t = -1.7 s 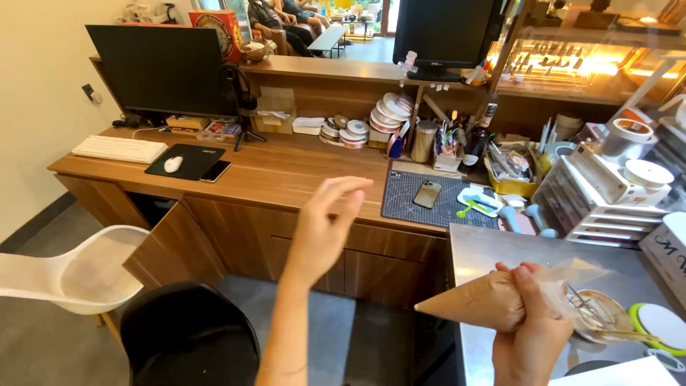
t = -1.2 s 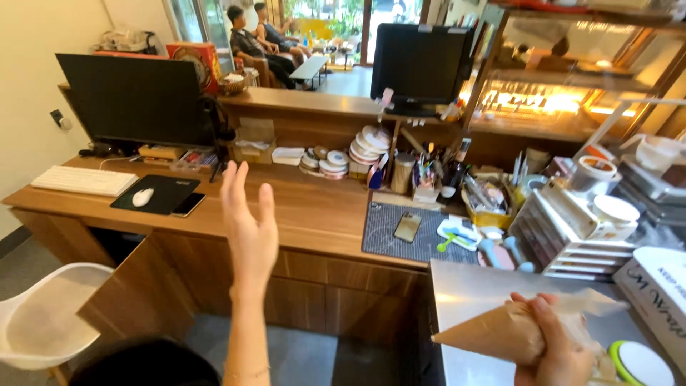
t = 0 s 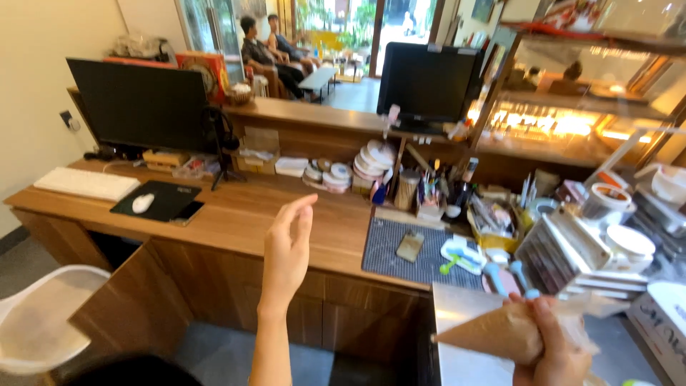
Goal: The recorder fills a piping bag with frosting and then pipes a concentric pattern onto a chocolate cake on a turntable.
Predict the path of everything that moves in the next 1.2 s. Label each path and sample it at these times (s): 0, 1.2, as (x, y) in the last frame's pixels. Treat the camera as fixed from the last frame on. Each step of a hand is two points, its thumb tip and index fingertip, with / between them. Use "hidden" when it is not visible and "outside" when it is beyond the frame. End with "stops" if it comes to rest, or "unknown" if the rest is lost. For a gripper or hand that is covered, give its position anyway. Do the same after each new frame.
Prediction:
piping bag of chocolate frosting: (510, 332) (499, 322)
left hand: (307, 207)/(315, 197) (382, 175)/(373, 130)
right hand: (543, 305)/(546, 299) (529, 293)/(532, 291)

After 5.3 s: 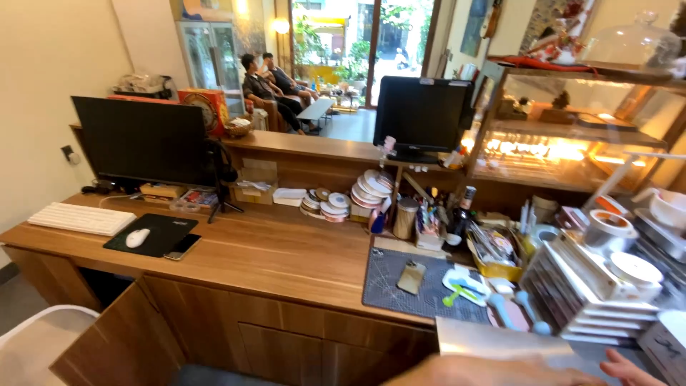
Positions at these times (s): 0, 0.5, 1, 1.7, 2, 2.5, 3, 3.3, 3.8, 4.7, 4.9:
left hand: outside/(572, 366) outside outside outside outside outside outside outside (540, 385)/(549, 380) outside outside

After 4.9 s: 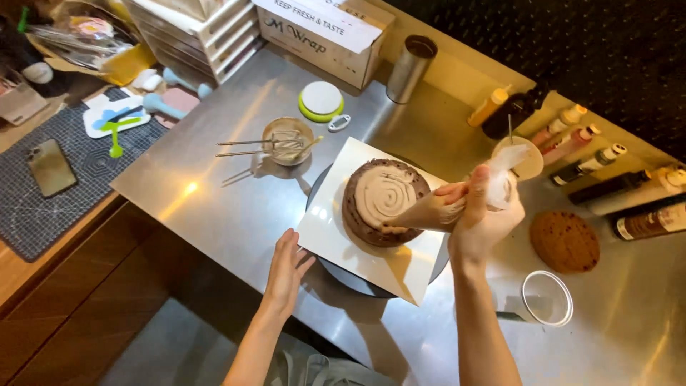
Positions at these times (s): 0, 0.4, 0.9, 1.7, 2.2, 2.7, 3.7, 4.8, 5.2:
piping bag of chocolate frosting: (445, 208) (434, 208) (451, 165) (371, 150) (396, 195) (452, 211) (464, 134) (455, 144) (418, 130)
chocolate cake on a white square board: (385, 204) (383, 200) (383, 196) (370, 200) (371, 199) (383, 197) stops
left hand: (292, 237)/(295, 229) (292, 240)/(296, 229) (288, 238)/(293, 228) (280, 236)/(285, 224) stops
right hand: (482, 166)/(475, 175) (468, 172)/(458, 181) (487, 125)/(477, 146) (382, 112)/(385, 126) (406, 161)/(407, 172) (472, 171)/(468, 186) (492, 95)/(490, 102) (478, 106)/(475, 115) (428, 96)/(431, 97)

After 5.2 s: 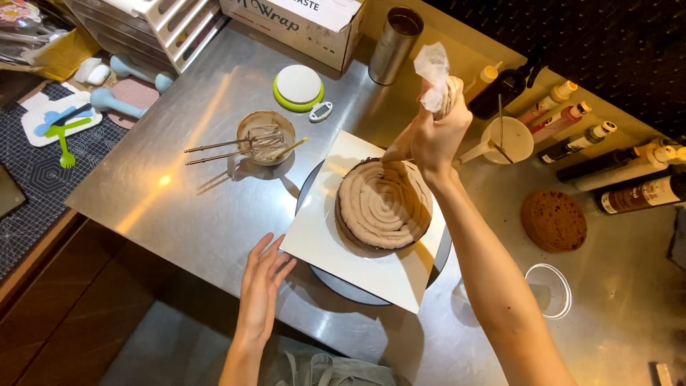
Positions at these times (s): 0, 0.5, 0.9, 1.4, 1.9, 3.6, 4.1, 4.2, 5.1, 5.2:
piping bag of chocolate frosting: (418, 131) (435, 162) (464, 227) (433, 236) outside (536, 346) stops
chocolate cake on a white square board: (382, 207) (382, 208) (381, 207) (378, 208) (370, 207) (350, 199) (365, 211) (368, 212) (381, 217) (384, 216)
metal icing spatula with pink handle: (663, 375) (663, 375) (663, 375) (663, 375) (663, 375) hidden (480, 253) (477, 257) (458, 289) (458, 288)
left hand: (269, 251)/(274, 234) (269, 253)/(274, 237) (276, 270)/(281, 251) (284, 286)/(291, 265) (282, 296)/(289, 275) (337, 276)/(338, 268) (308, 281)/(299, 261) (310, 283)/(301, 262) (282, 277)/(289, 262) (292, 289)/(299, 276)
right hand: (426, 88)/(428, 88) (492, 104)/(458, 111) (481, 197)/(486, 193) (445, 204)/(445, 204) outside unknown

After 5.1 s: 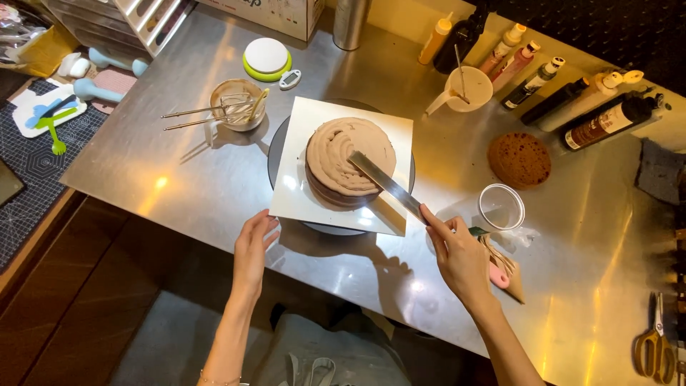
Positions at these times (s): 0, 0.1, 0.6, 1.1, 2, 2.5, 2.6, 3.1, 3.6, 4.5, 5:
chocolate cake on a white square board: (348, 161) (350, 160) (353, 155) (351, 149) (346, 147) (352, 150) (352, 151) (353, 157) (350, 160) (342, 162) (337, 157)
metal icing spatula with pink handle: (416, 208) (415, 208) (413, 202) (389, 213) (409, 168) (394, 208) (408, 185) (407, 199) (413, 182) (391, 206) (394, 191)
left hand: (262, 220)/(269, 211) (272, 230)/(279, 223) (261, 216)/(254, 205) (286, 231)/(295, 223) (296, 234)/(303, 224) (260, 218)/(267, 201) (248, 214)/(261, 199) (259, 221)/(284, 215) (258, 223)/(284, 214) (242, 226)/(268, 212) (233, 213)/(265, 202)
right hand: (429, 230)/(422, 208) (428, 231)/(422, 207) (423, 225)/(419, 201) (402, 234)/(395, 209) (415, 194)/(410, 171) (413, 220)/(405, 198) (419, 206)/(412, 185) (422, 220)/(415, 197) (421, 202)/(418, 181) (410, 221)/(400, 200) (407, 211)/(400, 191)

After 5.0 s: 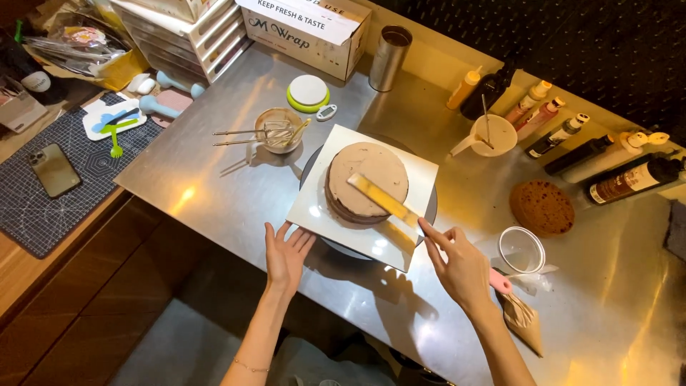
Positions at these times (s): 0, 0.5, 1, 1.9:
chocolate cake on a white square board: (366, 184) (367, 186) (374, 191) (382, 183)
metal icing spatula with pink handle: (417, 221) (436, 223) (421, 250) (429, 242)
left hand: (265, 225)/(293, 219) (269, 239)/(304, 234) (257, 235)/(303, 226) (255, 233)/(299, 225)
right hand: (428, 241)/(423, 221) (446, 246)/(445, 226) (439, 271)/(435, 248) (437, 264)/(436, 241)

